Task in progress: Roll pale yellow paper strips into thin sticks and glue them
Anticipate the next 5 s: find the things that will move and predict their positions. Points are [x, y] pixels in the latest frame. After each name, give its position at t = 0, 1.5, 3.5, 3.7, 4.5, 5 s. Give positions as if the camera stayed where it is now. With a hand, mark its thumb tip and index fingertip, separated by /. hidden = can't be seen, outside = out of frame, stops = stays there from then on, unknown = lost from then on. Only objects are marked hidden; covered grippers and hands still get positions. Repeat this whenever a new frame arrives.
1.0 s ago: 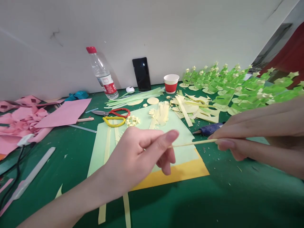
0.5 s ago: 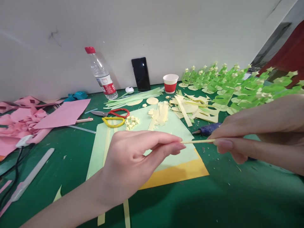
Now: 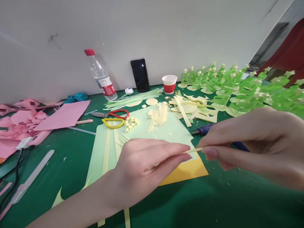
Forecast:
pale yellow rolled paper stick: [185, 152] [183, 156] [200, 135] [198, 136] [197, 126] [187, 143]
left hand: [186, 159]/[191, 152] [185, 157]/[193, 160] [171, 138]/[180, 158] [165, 133]/[168, 164] [169, 130]/[173, 147] [179, 148]/[177, 142]

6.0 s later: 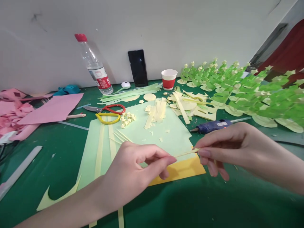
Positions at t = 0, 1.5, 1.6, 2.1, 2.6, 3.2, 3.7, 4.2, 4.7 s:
pale yellow rolled paper stick: [183, 155] [174, 164] [174, 163] [172, 167] [173, 167] [173, 167] [173, 169] [173, 169] [171, 171]
left hand: [172, 158]/[175, 176] [177, 165]/[187, 171] [176, 165]/[186, 171] [176, 170]/[186, 175] [177, 172]/[184, 172] [178, 172]/[185, 172] [178, 172]/[185, 179] [178, 172]/[183, 179] [179, 175]/[186, 180]
right hand: [194, 159]/[201, 168] [180, 161]/[179, 170] [179, 160]/[180, 169] [178, 162]/[180, 171] [177, 162]/[180, 173] [177, 164]/[180, 173] [176, 165]/[181, 174] [180, 179]/[190, 187] [177, 175]/[187, 189]

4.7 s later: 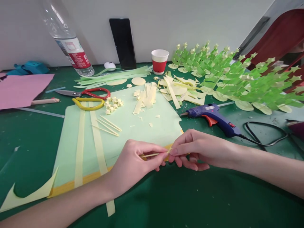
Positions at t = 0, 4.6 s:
pale yellow rolled paper stick: [161, 153] [154, 149]
left hand: [168, 156]/[175, 161] [162, 153]/[169, 146]

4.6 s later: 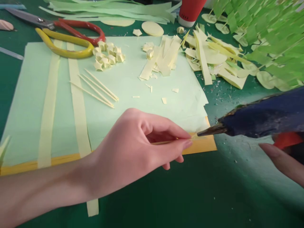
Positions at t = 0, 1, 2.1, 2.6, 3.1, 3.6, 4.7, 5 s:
left hand: [186, 150]/[212, 144] [191, 150]/[214, 154] unknown

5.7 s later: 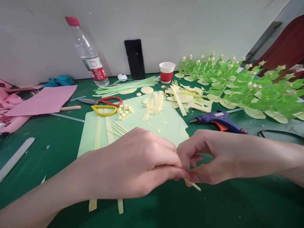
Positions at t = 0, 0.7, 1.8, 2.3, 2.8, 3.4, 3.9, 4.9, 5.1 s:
pale yellow rolled paper stick: [181, 175] [172, 140] [175, 132] [170, 129] [172, 134] [174, 147] [170, 139] stops
left hand: [182, 172]/[183, 188] [178, 133]/[171, 157] [180, 127]/[181, 149] [181, 126]/[185, 141] [178, 132]/[179, 148] [181, 145]/[185, 158] [177, 137]/[180, 154] [176, 139]/[177, 159] [176, 139]/[179, 157]
right hand: [186, 182]/[191, 190] [197, 147]/[188, 146] unknown

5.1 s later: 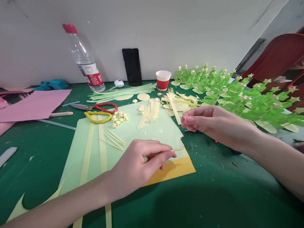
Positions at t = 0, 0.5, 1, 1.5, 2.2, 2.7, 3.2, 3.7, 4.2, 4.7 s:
pale yellow rolled paper stick: [164, 153] [164, 153] [164, 153] [142, 127] [143, 122] [156, 134] [152, 135] [154, 142] [161, 153] [160, 152]
left hand: [171, 153]/[174, 173] [171, 153]/[174, 174] [171, 152]/[173, 172] [149, 128]/[154, 139] [145, 122]/[141, 139] [154, 134]/[161, 147] [157, 137]/[163, 149] [164, 141]/[167, 155] [170, 151]/[169, 172] [173, 151]/[170, 169]
right hand: [182, 122]/[183, 125] [181, 116]/[180, 124] [179, 126]/[177, 123] [168, 125]/[170, 126] [155, 116]/[156, 120] [165, 132]/[165, 140] [167, 126]/[173, 136] [171, 138]/[165, 142] [179, 150]/[173, 157] [174, 148]/[168, 156]

